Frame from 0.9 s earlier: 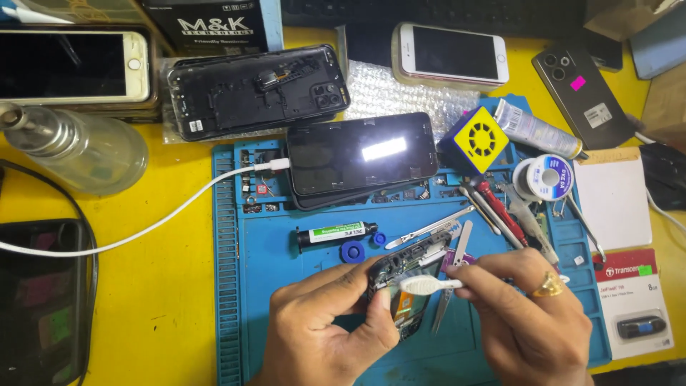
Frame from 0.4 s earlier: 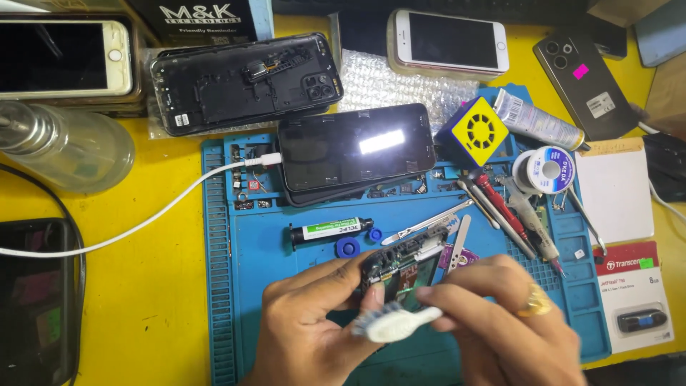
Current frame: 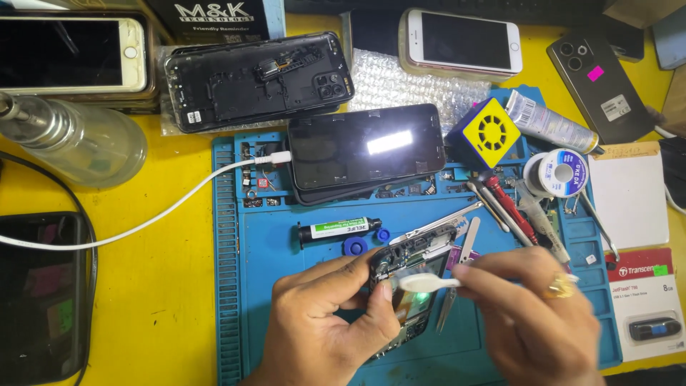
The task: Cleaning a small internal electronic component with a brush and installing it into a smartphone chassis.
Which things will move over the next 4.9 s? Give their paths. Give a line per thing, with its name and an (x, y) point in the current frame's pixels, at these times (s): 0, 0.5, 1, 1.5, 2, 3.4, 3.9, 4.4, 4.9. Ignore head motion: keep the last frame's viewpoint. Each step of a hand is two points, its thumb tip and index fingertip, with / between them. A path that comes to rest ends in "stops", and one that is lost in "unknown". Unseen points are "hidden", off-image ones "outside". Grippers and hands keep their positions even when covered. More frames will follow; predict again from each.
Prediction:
white toothbrush: (456, 283) (450, 279) (454, 275) (450, 287) (505, 283) (500, 291) (449, 292) (519, 281) (516, 266)
opened smartphone chassis with orange flex cable: (408, 300) (410, 301) (412, 300) (412, 305) (412, 295) (419, 312) (422, 317) (422, 313) (427, 306)
left hand: (389, 286)/(394, 274) (386, 289)/(394, 265) (389, 289)/(393, 269) (389, 291)/(399, 256) (390, 289)/(395, 265) (381, 285)/(379, 311) (383, 294)/(391, 314) (391, 287)/(417, 273) (390, 293)/(412, 259)
right hand: (473, 274)/(455, 268) (473, 269)/(448, 266) (478, 266)/(454, 263) (469, 277)/(447, 273) (512, 270)/(507, 272) (510, 285)/(506, 269) (471, 288)/(451, 276) (449, 281)/(457, 234) (458, 300)/(459, 264)

